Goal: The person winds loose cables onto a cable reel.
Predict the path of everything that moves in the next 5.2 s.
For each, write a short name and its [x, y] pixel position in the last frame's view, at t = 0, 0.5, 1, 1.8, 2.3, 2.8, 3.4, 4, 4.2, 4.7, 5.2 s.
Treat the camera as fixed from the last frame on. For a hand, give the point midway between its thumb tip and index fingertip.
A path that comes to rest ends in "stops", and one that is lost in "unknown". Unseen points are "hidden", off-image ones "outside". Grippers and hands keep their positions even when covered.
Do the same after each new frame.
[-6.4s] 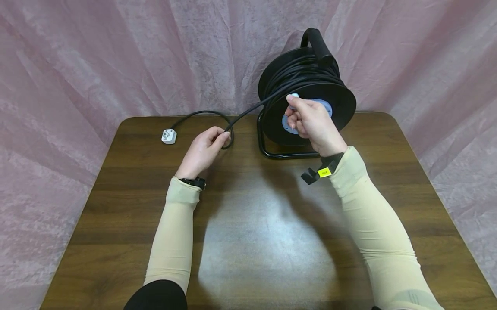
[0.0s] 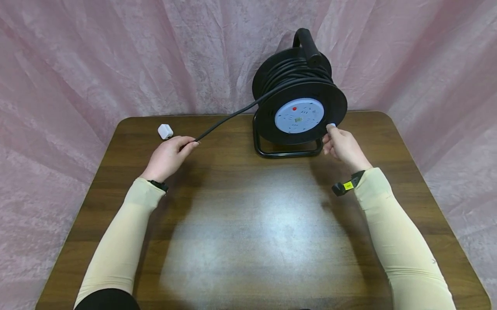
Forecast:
black cable with white plug: [204, 134] [209, 132] [212, 130] [216, 125] [216, 125] [221, 126] [226, 130] [233, 130] [233, 128] [235, 126] [238, 123]
left hand: [196, 143] [201, 141] [205, 140] [207, 135] [208, 136] [216, 136] [223, 138] [230, 140] [230, 140] [232, 136] [234, 131]
right hand: [323, 134] [316, 140] [307, 145] [293, 149] [286, 150] [280, 150] [272, 149] [264, 146] [262, 145] [258, 141] [255, 135]

